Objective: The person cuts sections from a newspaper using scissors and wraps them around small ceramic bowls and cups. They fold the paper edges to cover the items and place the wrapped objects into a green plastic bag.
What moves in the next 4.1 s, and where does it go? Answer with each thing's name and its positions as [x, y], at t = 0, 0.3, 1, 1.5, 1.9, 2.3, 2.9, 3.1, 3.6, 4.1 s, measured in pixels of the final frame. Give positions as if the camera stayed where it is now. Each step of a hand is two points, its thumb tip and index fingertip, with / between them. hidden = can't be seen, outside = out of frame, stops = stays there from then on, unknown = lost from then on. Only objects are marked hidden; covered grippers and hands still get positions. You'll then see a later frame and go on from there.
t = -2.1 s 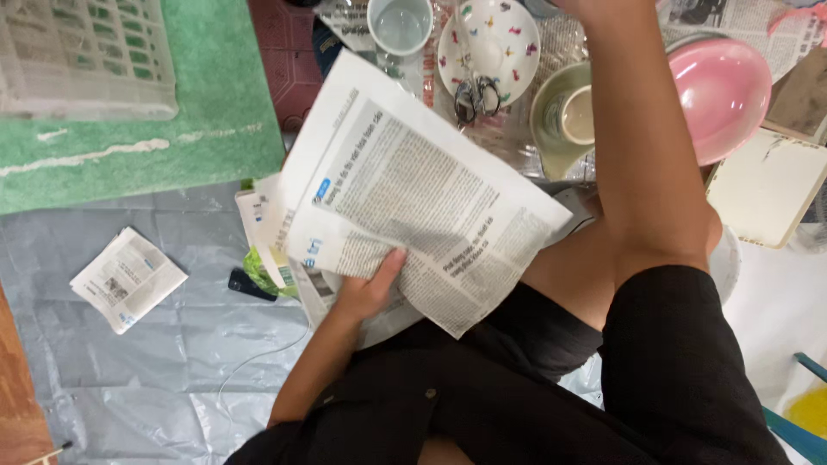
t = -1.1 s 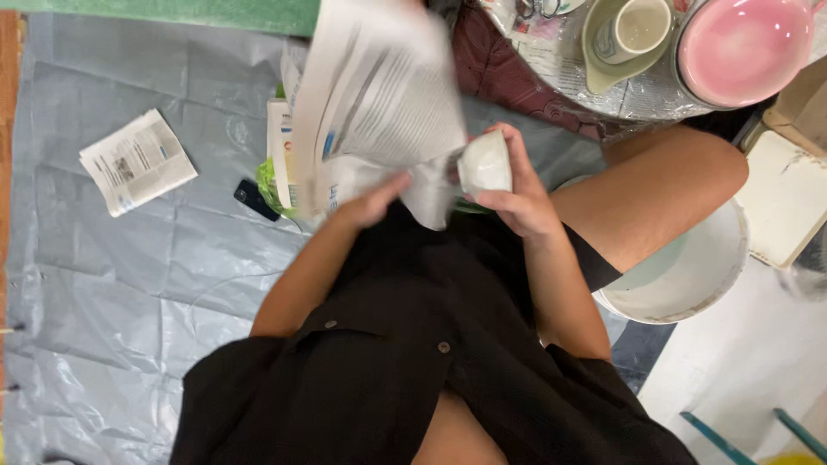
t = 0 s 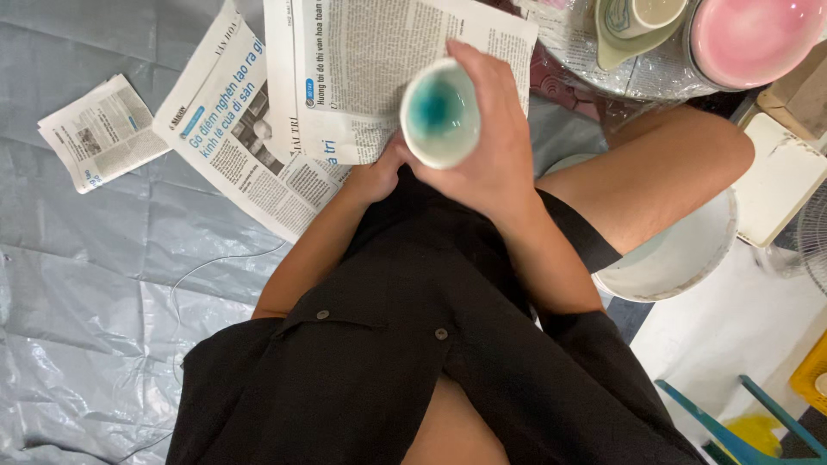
white ceramic bowl with teal center: [441, 114] [418, 73] [400, 80] [416, 77] [409, 72] [407, 64] [251, 57] [160, 86] [293, 79] [345, 96]
newspaper sheet with blue 'trị' heading: [394, 71] [349, 78] [381, 75] [391, 77] [390, 71] [388, 72] [215, 77] [129, 112] [260, 92] [345, 99]
newspaper sheet with blue 'thất' heading: [246, 142] [275, 146] [301, 166] [297, 149] [306, 205] [303, 212] [324, 174] [377, 175] [399, 145] [413, 189]
left hand: [405, 132]/[416, 132] [406, 149]/[411, 114] [390, 121]/[406, 99] [404, 119]/[408, 96] [393, 114]/[400, 91] [381, 113]/[396, 90] [254, 117]/[272, 87] [192, 142]/[197, 106] [284, 130]/[305, 103] [344, 135]/[360, 112]
right hand: [408, 148]/[462, 49] [390, 119]/[440, 15] [399, 134]/[416, 22] [310, 199]/[304, 191] [338, 174]/[332, 164] [328, 174]/[326, 166] [448, 164]/[435, 147] [458, 145]/[443, 135] [441, 123]/[424, 113] [517, 157]/[515, 97]

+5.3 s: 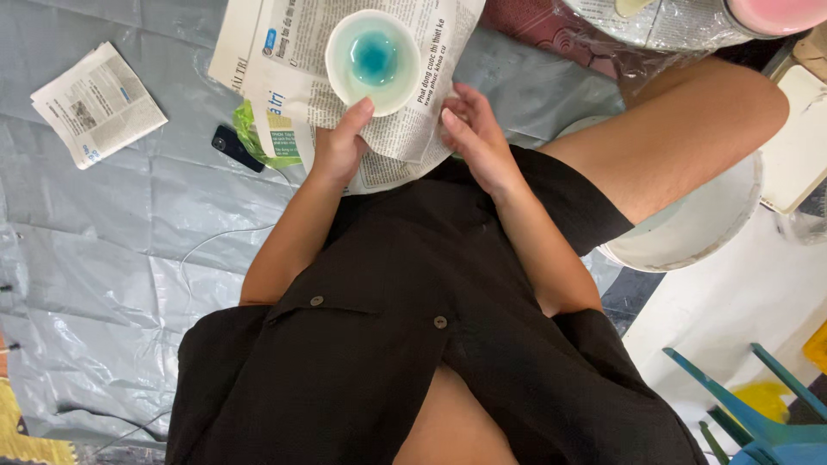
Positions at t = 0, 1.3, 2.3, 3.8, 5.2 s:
white ceramic bowl with teal center: [372, 62] [372, 83] [421, 102] [399, 93] [405, 109]
newspaper sheet with blue 'trị' heading: [351, 67] [364, 67] [412, 85] [395, 73] [411, 69]
left hand: [364, 106]/[360, 74] [365, 121]/[369, 88] [408, 142]/[400, 100] [358, 128]/[349, 113] [398, 143]/[383, 126]
right hand: [454, 112]/[454, 88] [538, 65]/[443, 76] [516, 69]/[509, 52] [421, 141]/[416, 122] [407, 124]/[400, 107]

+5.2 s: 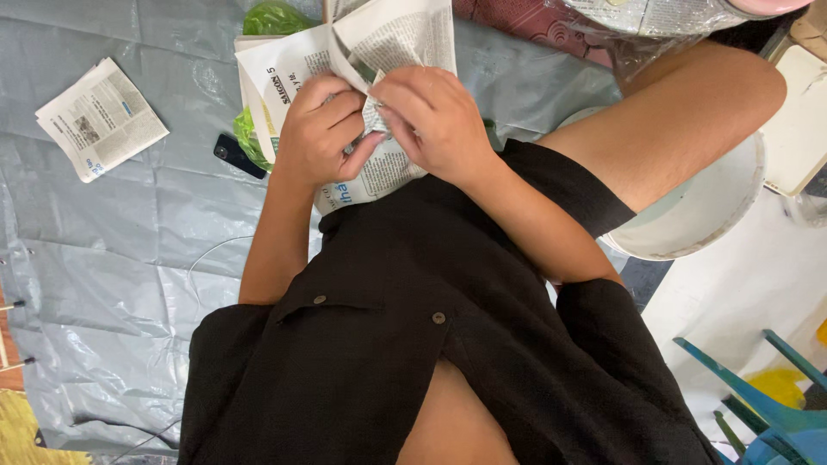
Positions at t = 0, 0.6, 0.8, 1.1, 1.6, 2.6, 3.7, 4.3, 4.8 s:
white ceramic bowl with teal center: [385, 103] [381, 105] [377, 102] [378, 95] [376, 89] [376, 91] [375, 84] [367, 86] [361, 86]
newspaper sheet with blue 'trị' heading: [388, 62] [373, 65] [373, 62] [381, 73] [376, 84] [376, 88] [372, 79] [367, 83] [359, 83]
left hand: [382, 138]/[365, 121] [357, 106]/[299, 56] [374, 63]/[357, 6] [356, 70]/[382, 61] [375, 102]/[382, 88] [342, 127]/[361, 105] [373, 124]/[383, 107] [354, 134]/[362, 125] [382, 145]/[362, 122]
right hand: [388, 118]/[378, 101] [390, 139]/[367, 126] [390, 140]/[369, 131] [391, 131]/[376, 126] [390, 138]/[398, 60] [388, 133]/[390, 67] [377, 135]/[388, 64] [398, 140]/[382, 105] [384, 155]/[387, 107]

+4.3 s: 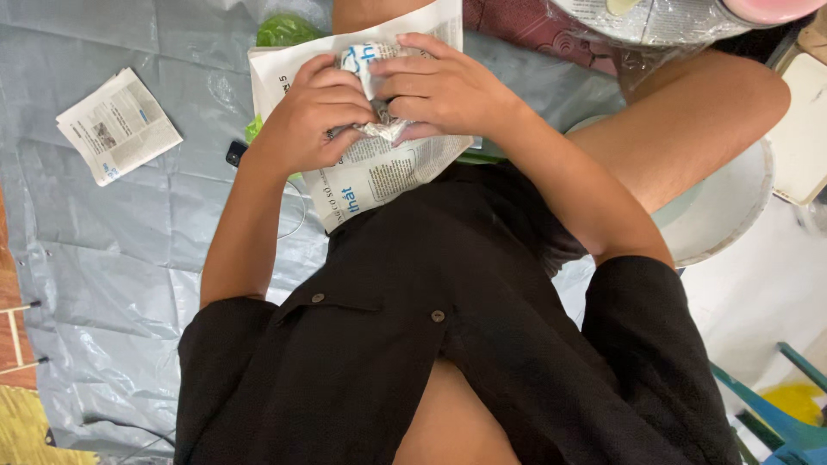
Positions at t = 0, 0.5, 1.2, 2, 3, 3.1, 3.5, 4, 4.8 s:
white ceramic bowl with teal center: [375, 88] [369, 88] [363, 96] [361, 99] [223, 5] outside hidden hidden hidden
newspaper sheet with blue 'trị' heading: [375, 85] [368, 85] [363, 94] [361, 99] [223, 5] outside hidden hidden hidden
newspaper sheet with blue 'thất' heading: [364, 119] [364, 119] [364, 119] [364, 119] [386, 114] [388, 66] [323, 6] outside [431, 88]
left hand: [361, 134]/[369, 125] [388, 145]/[369, 123] [390, 138]/[366, 132] [353, 126]/[348, 128] [193, 42]/outside outside unknown
right hand: [404, 141]/[389, 106] [390, 155]/[394, 108] [402, 92]/[386, 105] [379, 60]/[383, 89] [465, 110]/[469, 97] [466, 116]/[471, 85] [444, 108]/[436, 83] [443, 79]/[440, 52] [535, 81]/[526, 78]

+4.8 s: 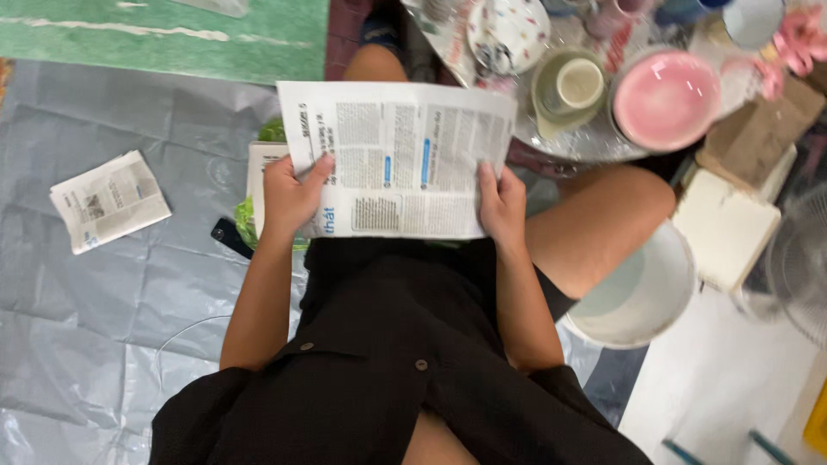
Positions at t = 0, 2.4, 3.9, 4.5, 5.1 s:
newspaper sheet with blue 'thất' heading: [398, 160] [399, 158] [353, 185] [332, 186] [343, 183]
small blue-rimmed ceramic cup: hidden outside [371, 164] [406, 177] [352, 179]
left hand: [328, 160]/[328, 156] [327, 169]/[333, 168] [307, 213]/[309, 205] [276, 189]/[280, 187] [287, 186]/[288, 185]
right hand: [483, 167]/[477, 165] outside [381, 205]/[382, 195] [405, 210]/[412, 208] [367, 217]/[359, 210]

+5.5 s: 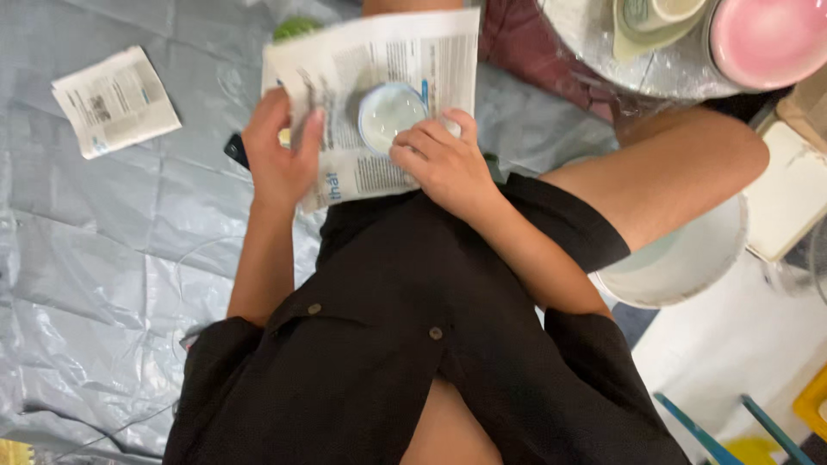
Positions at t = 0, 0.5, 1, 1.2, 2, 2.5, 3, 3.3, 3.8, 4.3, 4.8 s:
newspaper sheet with blue 'thất' heading: [375, 106] [406, 98] [421, 97] [426, 99] [380, 105] [397, 104] [399, 100] [398, 100] [394, 106] [412, 112] [381, 130]
small blue-rimmed ceramic cup: [393, 118] [388, 110] [393, 115] [395, 112] [394, 109] [389, 99] [382, 90] [381, 100] [372, 96] [380, 109] hidden
left hand: [319, 109]/[309, 92] [359, 157]/[372, 133] [389, 158]/[375, 121] [372, 152]/[375, 96] [310, 54]/[303, 43] [349, 123]/[369, 98] [361, 106]/[367, 91] [361, 106]/[343, 57] [359, 84]/[350, 73] [360, 84]/[344, 84] [366, 93]/[354, 86]
right hand: [408, 156]/[399, 155] [390, 161]/[390, 150] [457, 87]/[484, 50] [422, 150]/[443, 97] [396, 154]/[401, 141] [392, 143]/[385, 112] [387, 137]/[372, 117] [389, 142]/[374, 133] [378, 151]/[378, 124] [465, 59]/[457, 51] [407, 153]/[394, 119]

